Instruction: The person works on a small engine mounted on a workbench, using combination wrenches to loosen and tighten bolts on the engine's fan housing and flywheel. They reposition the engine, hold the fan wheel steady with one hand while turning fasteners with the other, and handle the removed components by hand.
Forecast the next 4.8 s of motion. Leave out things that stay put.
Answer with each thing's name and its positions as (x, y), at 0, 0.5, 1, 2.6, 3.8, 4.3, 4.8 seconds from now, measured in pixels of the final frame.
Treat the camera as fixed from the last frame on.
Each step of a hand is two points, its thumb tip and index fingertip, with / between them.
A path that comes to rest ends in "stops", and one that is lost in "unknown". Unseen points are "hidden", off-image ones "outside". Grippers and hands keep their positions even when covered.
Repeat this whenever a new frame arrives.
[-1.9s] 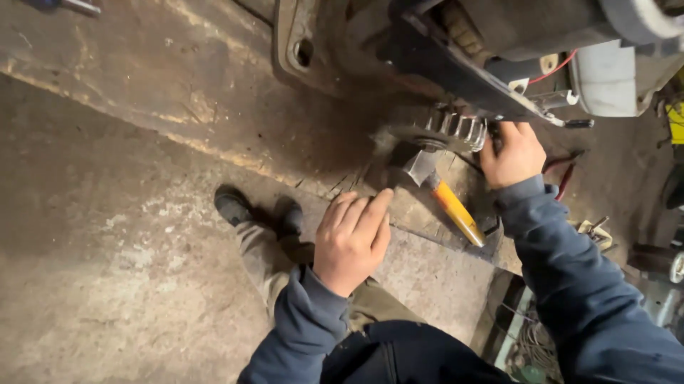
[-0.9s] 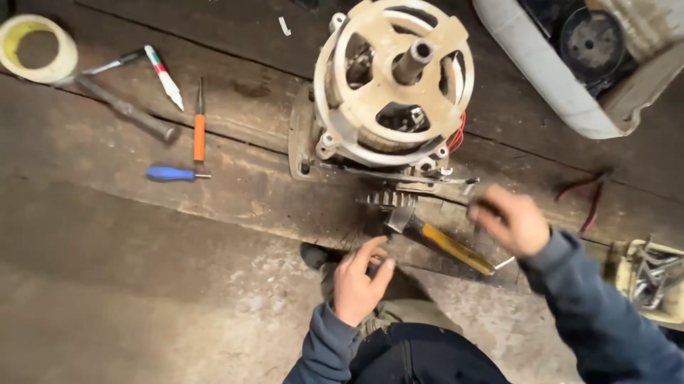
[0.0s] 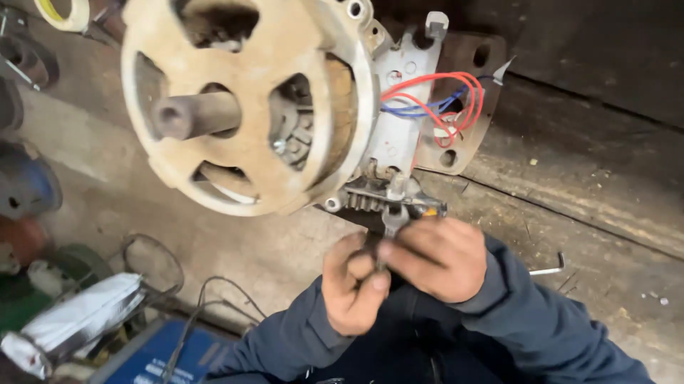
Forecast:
silver combination wrench: (388, 241) (537, 210) (492, 233) hidden hidden hidden hidden
beige slotted fan wheel with shaft: (222, 105) (222, 105) (222, 105) (222, 105) (235, 108) (239, 102) (242, 104)
left hand: (383, 273)/(362, 232) (436, 285)/(442, 268) (404, 273)/(399, 256) (380, 262)/(368, 257) (338, 205)/(283, 162) (347, 204)/(270, 157) (340, 205)/(285, 156)
right hand: (403, 260)/(394, 248) (544, 242)/(503, 217) (489, 247)/(460, 249) (412, 44)/(379, 76) (364, 192)/(340, 135) (360, 205)/(301, 124) (358, 203)/(305, 126)

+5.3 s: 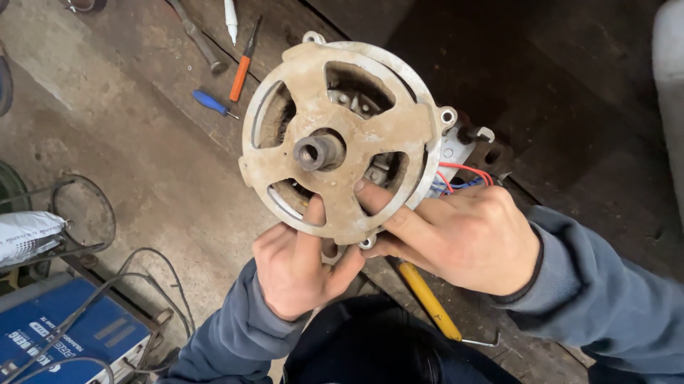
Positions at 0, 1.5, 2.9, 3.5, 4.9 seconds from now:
silver combination wrench: hidden hidden (438, 176) (400, 243) (467, 185)
left hand: (353, 243)/(318, 185) (412, 314)/(424, 276) (387, 314)/(394, 303) (408, 314)/(421, 307) (323, 233)/(296, 214)
right hand: (378, 252)/(366, 180) (442, 330)/(445, 302) (432, 193)/(438, 167) (382, 288)/(426, 253) (486, 211)/(476, 181)

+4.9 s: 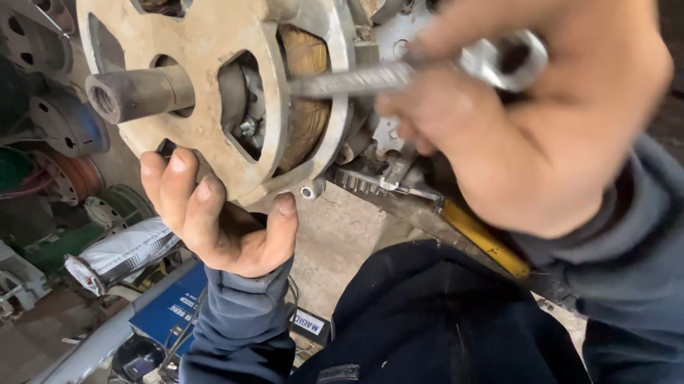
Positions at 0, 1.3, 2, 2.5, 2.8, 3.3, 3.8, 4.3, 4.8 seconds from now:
silver combination wrench: (390, 77) (368, 150) (309, 48) (336, 214) (353, 70) (308, 46) (344, 135) (317, 203) (327, 200)
left hand: (286, 193)/(211, 183) (287, 200)/(207, 193) (287, 171)/(198, 165) (274, 177)/(204, 177) (271, 174)/(206, 169) (284, 179)/(204, 168) (269, 167)/(210, 171) (259, 161)/(208, 173) (259, 157)/(212, 180)
right hand: (427, 108)/(408, 66) (380, 189)/(396, 151) (334, 15)/(324, 40) (353, 290)/(354, 245) (368, 68)/(377, 52) (346, 14)/(337, 34) (359, 165)/(370, 141) (317, 267)/(342, 224) (339, 246)/(350, 224)

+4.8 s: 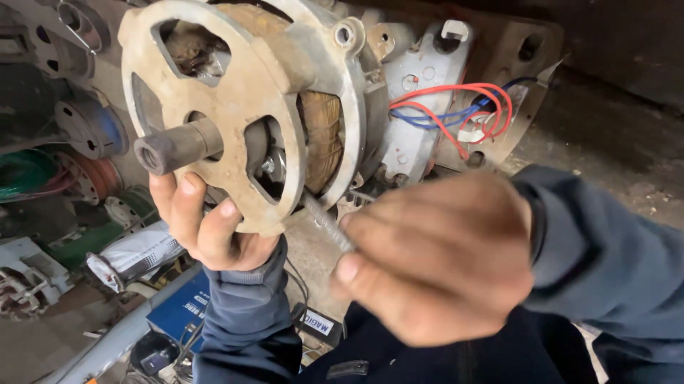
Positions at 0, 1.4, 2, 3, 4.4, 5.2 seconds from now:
silver combination wrench: (337, 235) (340, 196) (342, 111) (324, 251) (384, 168) (334, 107)
beige slotted fan wheel with shaft: (211, 128) (196, 124) (201, 125) stops
left hand: (273, 178)/(231, 204) (286, 188)/(229, 201) (281, 172)/(230, 196) (273, 188)/(231, 206) (277, 185)/(228, 202) (278, 174)/(227, 203)
right hand: (347, 275)/(357, 260) (346, 233)/(349, 200) (378, 102)/(360, 99) (340, 308)/(342, 287) (409, 229)/(403, 190) (360, 69)/(339, 89)

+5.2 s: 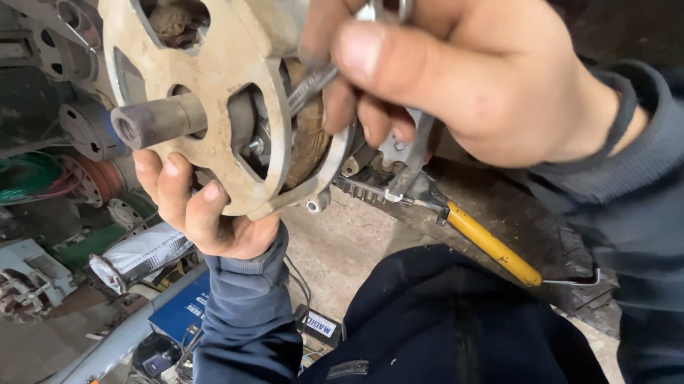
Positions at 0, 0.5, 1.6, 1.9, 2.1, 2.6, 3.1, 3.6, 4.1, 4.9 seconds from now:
silver combination wrench: (325, 73) (305, 229) (319, 215) (385, 143) (326, 101) (299, 89) (348, 127) (370, 125) (338, 91) (322, 84)
beige slotted fan wheel with shaft: (195, 109) (188, 113) (187, 111) (181, 101) (176, 103) (177, 106) (187, 107) (195, 108) (194, 111) (198, 118)
left hand: (274, 161)/(220, 186) (267, 176)/(213, 194) (284, 193)/(214, 189) (284, 201)/(216, 186) (281, 201)/(208, 187) (276, 205)/(207, 186) (275, 200)/(215, 197) (274, 185)/(223, 196) (265, 180)/(219, 197) (263, 180)/(223, 199)
right hand: (351, 27)/(331, 56) (309, 316)/(311, 247) (343, 249)/(338, 213) (416, 159)/(395, 130) (386, 99)/(355, 110) (333, 58)/(317, 110) (377, 129)/(348, 116) (409, 141)/(389, 141) (362, 65)/(331, 87) (350, 57)/(318, 72)

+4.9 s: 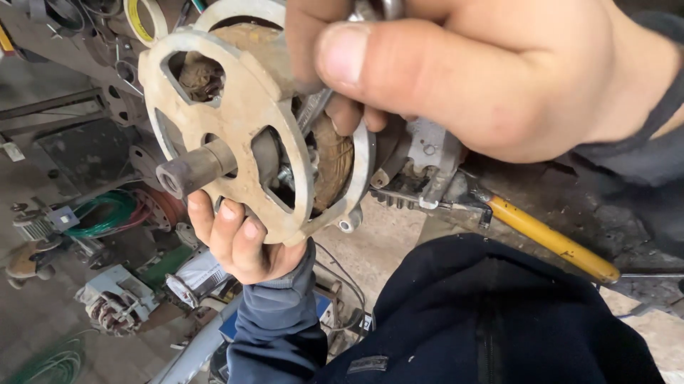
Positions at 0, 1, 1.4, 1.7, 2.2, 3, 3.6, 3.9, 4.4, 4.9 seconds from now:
silver combination wrench: (324, 94) (391, 123) (317, 91) (358, 146) (380, 205) (322, 81) (353, 225) (392, 207) (333, 102) (397, 199)
left hand: (294, 195)/(255, 221) (309, 202)/(260, 223) (303, 193)/(258, 225) (296, 193)/(251, 221) (306, 198)/(262, 212) (302, 203)/(248, 226) (304, 240)/(247, 223) (313, 239)/(254, 224) (295, 204)/(245, 222) (312, 221)/(257, 220)
right hand: (346, 59)/(320, 81) (433, 116)/(400, 103) (332, 51)/(315, 79) (392, 142)/(376, 112) (399, 245)/(401, 202) (313, 39)/(300, 37) (356, 288)/(371, 242) (413, 273)/(414, 225) (333, 68)/(332, 81) (418, 254)/(414, 207)

